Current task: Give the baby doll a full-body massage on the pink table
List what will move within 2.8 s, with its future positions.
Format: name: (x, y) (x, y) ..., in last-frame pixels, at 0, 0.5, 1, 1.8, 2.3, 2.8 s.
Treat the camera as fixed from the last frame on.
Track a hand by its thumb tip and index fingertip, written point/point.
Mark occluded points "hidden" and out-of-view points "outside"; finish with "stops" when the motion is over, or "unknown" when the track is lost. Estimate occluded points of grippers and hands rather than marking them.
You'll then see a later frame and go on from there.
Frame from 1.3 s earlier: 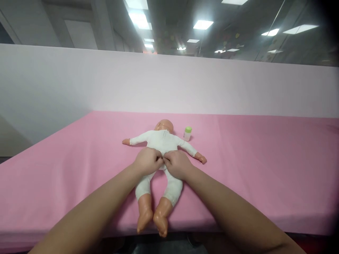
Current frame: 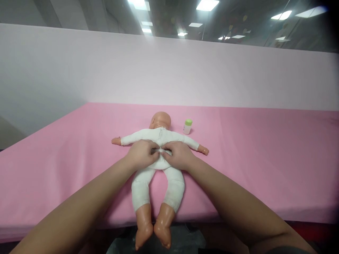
left hand: (158, 152)/(159, 153) (157, 149)/(159, 143) (158, 150)/(160, 139) (158, 152)/(161, 136) (159, 152)/(159, 133) (153, 140)/(150, 134)
right hand: (163, 153)/(161, 152) (165, 148)/(162, 143) (168, 145)/(165, 142) (165, 146)/(164, 137) (160, 148)/(164, 133) (166, 143)/(170, 134)

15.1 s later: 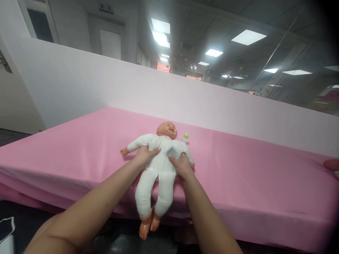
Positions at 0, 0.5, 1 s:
left hand: (162, 148)/(159, 148) (159, 154)/(156, 150) (155, 149)/(149, 149)

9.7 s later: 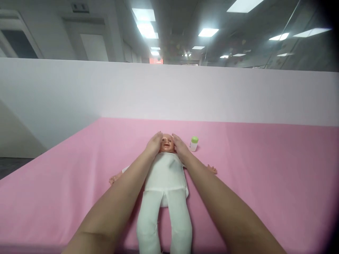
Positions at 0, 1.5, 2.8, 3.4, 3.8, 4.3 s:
left hand: (162, 132)/(162, 131) (163, 140)/(162, 136) stops
right hand: (173, 135)/(171, 133) (168, 140)/(169, 137) stops

